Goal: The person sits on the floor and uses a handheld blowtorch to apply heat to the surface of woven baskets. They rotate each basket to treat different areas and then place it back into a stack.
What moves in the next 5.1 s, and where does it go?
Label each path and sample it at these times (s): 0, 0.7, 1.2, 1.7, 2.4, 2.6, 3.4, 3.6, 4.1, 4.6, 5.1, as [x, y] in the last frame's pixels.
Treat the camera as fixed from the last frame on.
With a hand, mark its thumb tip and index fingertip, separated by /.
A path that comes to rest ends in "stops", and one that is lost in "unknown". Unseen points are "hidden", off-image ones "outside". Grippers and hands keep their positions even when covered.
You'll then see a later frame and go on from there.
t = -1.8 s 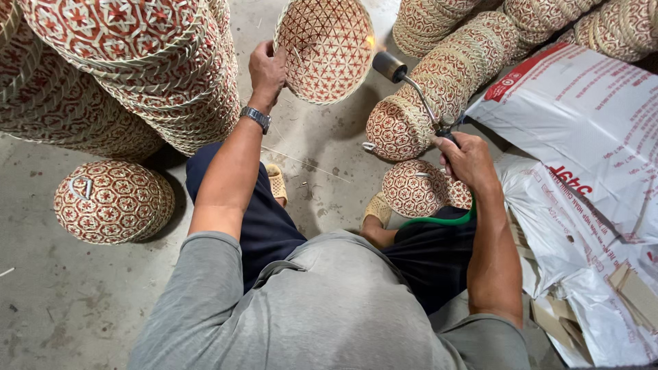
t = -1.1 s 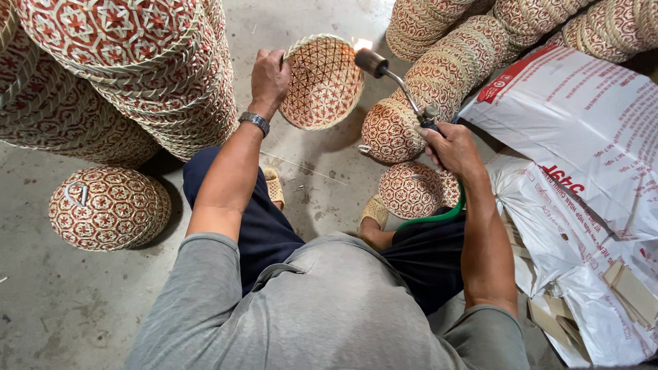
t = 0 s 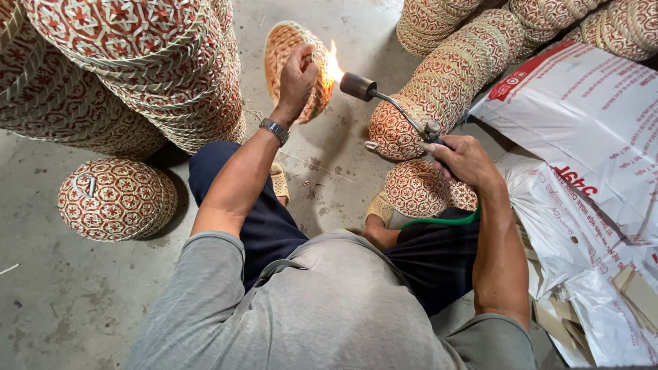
handheld gas blowtorch: [405, 113] [420, 101] [444, 90] [442, 88] [407, 97] [400, 122] [404, 116] [398, 111] [395, 102] [390, 102] [416, 101]
red-patterned woven dome basket: [296, 70] [320, 85] [321, 54] [314, 35] [299, 37] [303, 34] [293, 25] [291, 24] [293, 31] [310, 35] [314, 46]
left hand: [312, 68]/[309, 47] [300, 54]/[302, 70] [262, 29]/[275, 31] [251, 27]/[273, 20] [244, 35]/[264, 27] [243, 36]/[263, 27] [234, 43]/[252, 29] [234, 42]/[252, 28] [248, 35]/[260, 31] [270, 42]/[286, 50] [269, 35]/[275, 55]
right hand: [428, 146]/[429, 159] [440, 134]/[444, 152] [467, 134]/[468, 152] [462, 132]/[464, 150] [425, 138]/[427, 153] [425, 155]/[421, 159] [430, 161]/[423, 159] [419, 152]/[412, 153] [412, 142]/[412, 139] [409, 137]/[407, 134] [440, 139]/[447, 159]

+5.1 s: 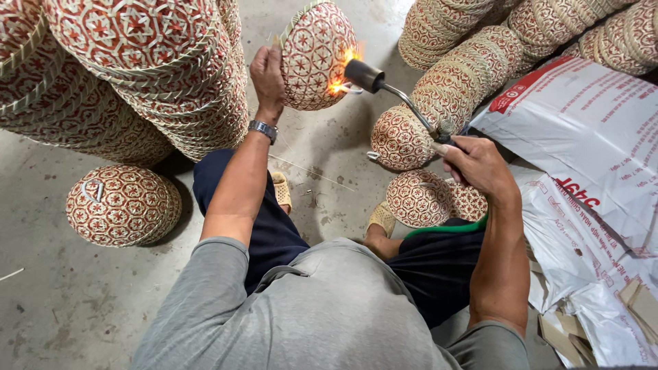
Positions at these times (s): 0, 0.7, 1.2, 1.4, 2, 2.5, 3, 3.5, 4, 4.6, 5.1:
handheld gas blowtorch: [415, 110] [424, 108] [423, 120] [441, 97] [438, 95] [410, 106] [404, 99] [427, 112] [435, 82] [435, 101] [425, 101]
red-patterned woven dome basket: [317, 57] [313, 63] [312, 62] [319, 74] [319, 65] [306, 61] [317, 61] [314, 54] [314, 59] [71, 155] [76, 178]
left hand: [273, 47]/[278, 66] [254, 41]/[269, 45] [254, 48]/[271, 45] [263, 48]/[277, 51] [266, 39]/[278, 53] [261, 50]/[274, 51] [287, 59]/[289, 75] [261, 54]/[279, 45] [282, 60]/[288, 68] outside [56, 223]/[58, 212]
right hand: [438, 146]/[446, 166] [454, 146]/[458, 163] [450, 151]/[449, 163] [459, 130]/[465, 151] [459, 125]/[466, 145] [433, 143]/[438, 158] [425, 132]/[431, 148] [447, 141]/[451, 158] [443, 116]/[442, 135] [437, 136]/[436, 151] [426, 135]/[426, 152]

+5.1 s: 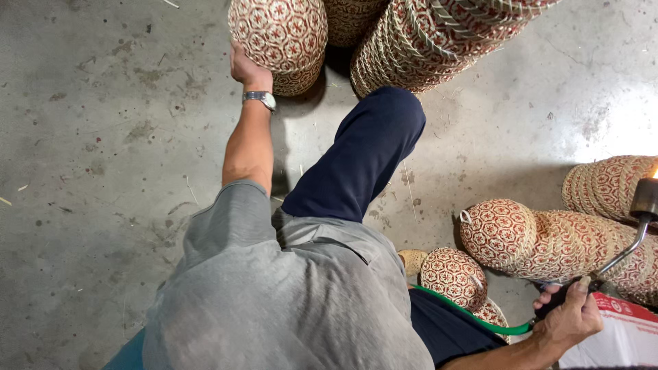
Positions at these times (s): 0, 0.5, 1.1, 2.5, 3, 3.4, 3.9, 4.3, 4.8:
handheld gas blowtorch: [617, 259] [613, 254] [654, 261] outside outside outside [655, 239] [596, 221] [595, 221]
red-patterned woven dome basket: [278, 23] [281, 37] stops
red-patterned woven dome basket: [452, 280] [452, 280] [452, 280] [452, 280] [450, 262] [458, 232] [526, 103] [536, 76] [551, 59]
left hand: [230, 40]/[236, 32] [241, 45]/[230, 51] [291, 48]/[253, 10] [500, 284]/[519, 273] [475, 259]/[495, 266] [509, 213]/[515, 207] [549, 65]/[544, 72] [538, 46]/[533, 58] [528, 51]/[528, 55]
right hand: [583, 281]/[562, 290] [578, 280]/[559, 288] [610, 290]/[594, 295] outside outside outside/[653, 319] [619, 271]/[596, 280] [591, 265]/[577, 265] [582, 267]/[563, 279]

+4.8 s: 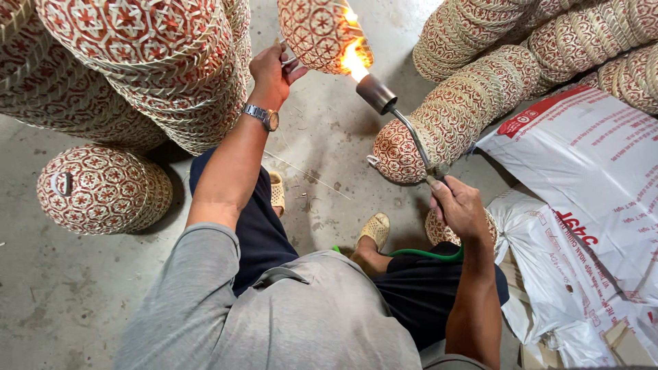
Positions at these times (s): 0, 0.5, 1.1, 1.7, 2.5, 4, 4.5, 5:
handheld gas blowtorch: [415, 139] [443, 138] [461, 117] [475, 111] [446, 136] [459, 93] [472, 83] [419, 106]
red-patterned woven dome basket: [322, 25] [326, 36] [339, 65] [339, 87] [330, 53] [382, 88] [392, 131] [377, 70]
left hand: [281, 46]/[284, 48] [285, 40]/[291, 38] [297, 35]/[306, 33] [309, 43]/[315, 49] [289, 33]/[299, 38] [337, 89]/[349, 84] [359, 113]/[363, 106] [341, 85]/[339, 77]
right hand: [435, 180]/[433, 199] [463, 176]/[453, 186] [485, 156]/[473, 166] [499, 145]/[493, 164] [481, 168]/[484, 192] [434, 124]/[431, 135] [452, 124]/[463, 134] [419, 146]/[422, 148]

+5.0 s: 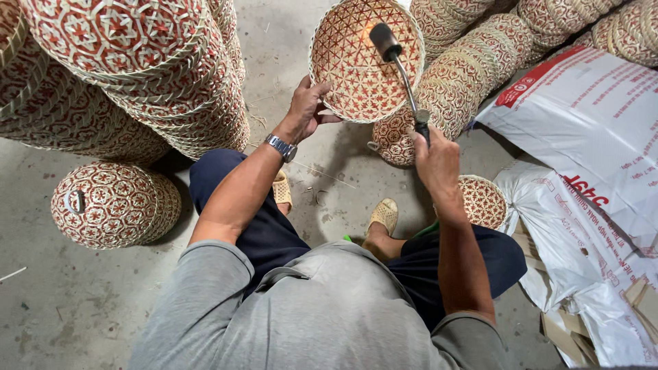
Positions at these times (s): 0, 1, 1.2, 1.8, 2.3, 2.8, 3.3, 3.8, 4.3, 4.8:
handheld gas blowtorch: [409, 90] [388, 101] [385, 90] [411, 85] [393, 80] [384, 90] [380, 122] [434, 105] [453, 110] [426, 109]
red-patterned woven dome basket: [366, 60] [336, 35] [340, 34] [335, 37] [363, 55] [364, 79] [363, 83] [359, 116] [342, 162] [319, 55]
left hand: [329, 79]/[327, 72] [317, 70]/[292, 49] [318, 73]/[293, 51] [315, 67]/[303, 52] [315, 65]/[325, 72] [321, 74]/[322, 77] [325, 77]/[312, 63] [323, 112]/[322, 79] [314, 173]/[317, 162] [321, 72]/[312, 72]
right hand: [414, 131]/[417, 133] [399, 139]/[411, 148] [393, 124]/[403, 130] [412, 124]/[422, 130] [402, 122]/[409, 124] [397, 131]/[409, 130] [402, 150]/[415, 153] [444, 144]/[452, 160] [451, 144]/[452, 163] [441, 148]/[446, 165]

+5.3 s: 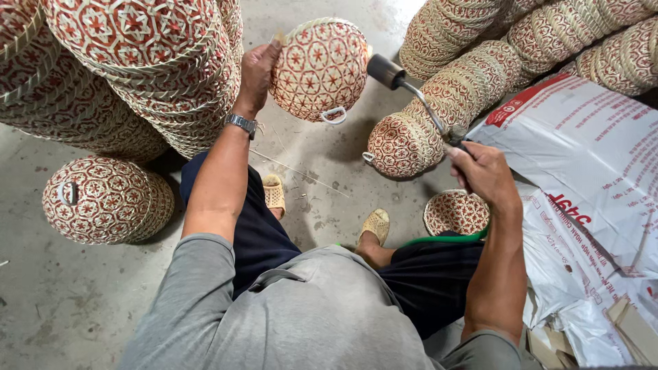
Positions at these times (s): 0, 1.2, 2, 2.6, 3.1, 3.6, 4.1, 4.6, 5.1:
handheld gas blowtorch: [430, 109] [398, 134] [430, 113] [402, 114] [403, 129] [432, 113] [420, 125] [438, 110] [411, 115]
red-patterned woven dome basket: [320, 70] [308, 50] [319, 74] [322, 65] [313, 59] [320, 52] [313, 39] [327, 51] [330, 55]
left hand: [275, 43]/[285, 61] [249, 52]/[272, 43] [284, 49]/[287, 73] [294, 63]/[306, 63] [274, 55]/[286, 50] [273, 54]/[282, 48] [261, 45]/[277, 34] [275, 47]/[285, 54] [299, 50]/[309, 51]
right hand: [448, 151]/[450, 169] [422, 169]/[427, 186] [453, 150]/[455, 169] [420, 149]/[428, 165] [424, 160]/[433, 177] [454, 151]/[452, 169] [440, 158]/[442, 173] [458, 145]/[459, 164] [437, 143]/[443, 162]

